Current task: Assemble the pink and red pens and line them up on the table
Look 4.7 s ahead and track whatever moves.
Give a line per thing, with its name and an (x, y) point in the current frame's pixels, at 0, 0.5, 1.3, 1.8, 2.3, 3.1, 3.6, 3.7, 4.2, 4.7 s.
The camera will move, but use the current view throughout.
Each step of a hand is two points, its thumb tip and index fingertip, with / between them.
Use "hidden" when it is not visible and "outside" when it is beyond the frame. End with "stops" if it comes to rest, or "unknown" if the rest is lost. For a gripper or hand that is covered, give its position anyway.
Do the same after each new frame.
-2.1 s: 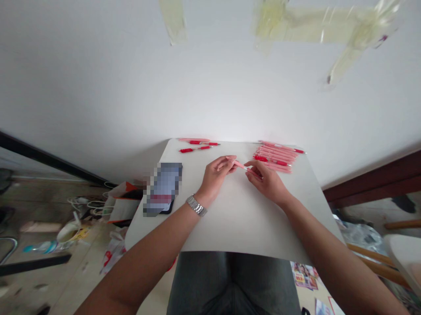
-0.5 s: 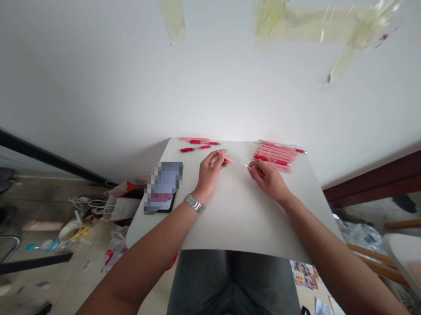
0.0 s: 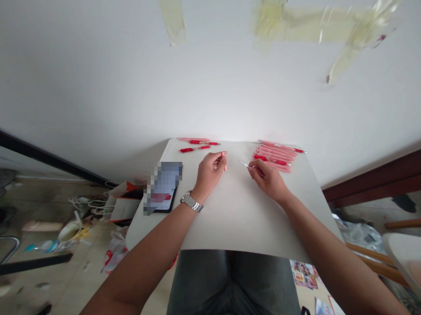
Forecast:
pink pen grip sleeve: (222, 155) (219, 160) (219, 166) stops
left hand: (228, 157)/(229, 156) (222, 161)/(220, 163) (220, 164)/(220, 162) (225, 161)/(225, 158) (240, 168)/(238, 164) (237, 164)/(234, 163) (234, 162)/(228, 158) (234, 162)/(228, 160) (232, 165)/(229, 161) (222, 168)/(225, 164)

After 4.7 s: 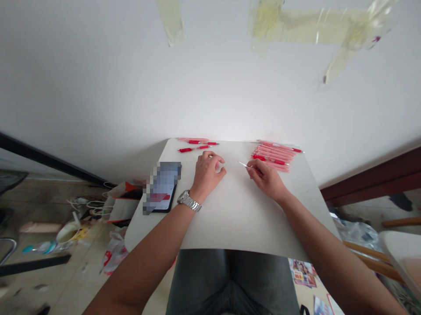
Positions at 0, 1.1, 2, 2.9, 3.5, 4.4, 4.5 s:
left hand: (221, 168)/(224, 163) (220, 171)/(223, 166) (220, 168)/(222, 164) (224, 166)/(227, 159) (239, 169)/(238, 165) stops

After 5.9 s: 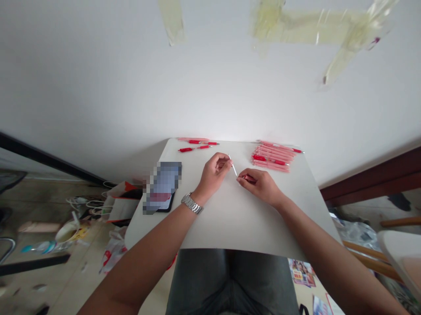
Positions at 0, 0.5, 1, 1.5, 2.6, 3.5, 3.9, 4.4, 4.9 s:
translucent pink pen barrel: (247, 179) (246, 178) (244, 177) (236, 176) (242, 171) (244, 174) (246, 169) (248, 164) (248, 163)
thin white ink refill: (234, 169) (235, 165) (236, 165) (228, 168) (225, 172) stops
left hand: (234, 162)/(230, 162) (226, 159)/(223, 159) (214, 161)/(215, 161) (215, 160)/(215, 161) (213, 161)/(215, 161) (242, 173)/(242, 172) (238, 169)/(238, 167) stops
right hand: (239, 180)/(240, 181) (239, 178)/(241, 181) (239, 177)/(242, 181) (232, 175)/(235, 180) (238, 172)/(234, 171) (241, 176)/(236, 175) (246, 171)/(243, 164) (255, 163)/(254, 162) (257, 161)/(255, 163)

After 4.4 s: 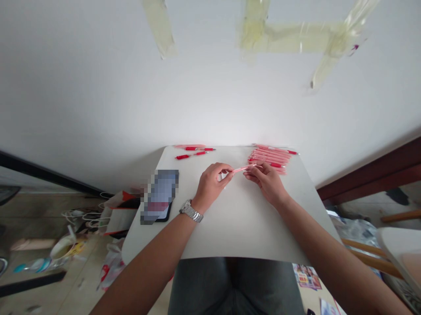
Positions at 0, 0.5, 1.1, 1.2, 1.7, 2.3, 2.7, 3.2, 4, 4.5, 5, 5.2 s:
left hand: (233, 173)/(233, 172) (232, 174)/(233, 171) (230, 179)/(230, 175) (230, 179)/(230, 176) (230, 180)/(229, 178) (227, 179)/(232, 178) (226, 177)/(227, 175) (226, 177)/(225, 175) (230, 179)/(230, 174) stops

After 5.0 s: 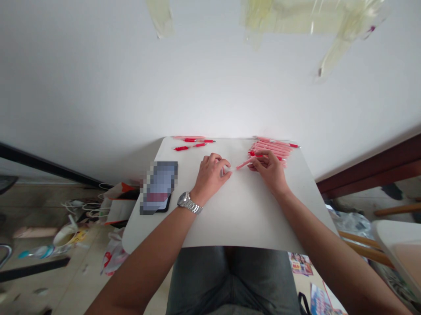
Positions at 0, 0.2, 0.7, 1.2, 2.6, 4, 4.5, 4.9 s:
pink pen grip sleeve: hidden hidden hidden hidden (216, 166) (216, 166) (216, 166) (216, 157)
left hand: (229, 173)/(230, 168) (229, 173)/(230, 168) (228, 172)/(229, 168) (217, 159)/(220, 155) (209, 155)/(211, 156) (213, 158)/(213, 160) (212, 157)/(214, 159) (217, 156)/(219, 157)
right hand: (252, 158)/(256, 156) (252, 158)/(257, 157) (253, 158)/(255, 155) (251, 159)/(254, 159) (245, 171)/(251, 173) (245, 168)/(248, 167) stops

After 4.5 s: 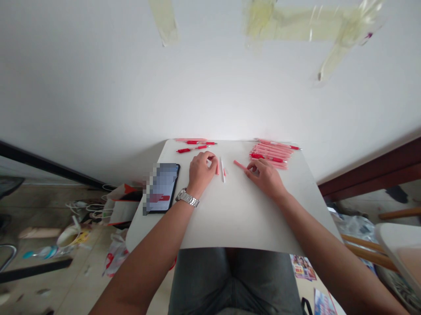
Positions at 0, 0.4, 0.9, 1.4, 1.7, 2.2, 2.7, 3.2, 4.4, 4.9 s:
translucent pink pen barrel: (243, 168) (244, 166) (241, 166) (241, 168) (241, 167) (246, 164) (246, 164) (244, 167) (244, 166) (251, 161)
pink pen grip sleeve: (218, 168) (218, 159) (231, 162) (235, 165) (236, 165) (241, 160) (241, 160) (239, 163) (239, 163) (250, 154)
left hand: (214, 159)/(215, 161) (219, 158)/(221, 159) (233, 164)/(233, 162) (234, 165)/(234, 164) (233, 167)/(234, 163) (229, 173)/(227, 167) (228, 174)/(229, 168) (227, 162)/(223, 156) (231, 162)/(231, 160) (228, 170)/(230, 165)

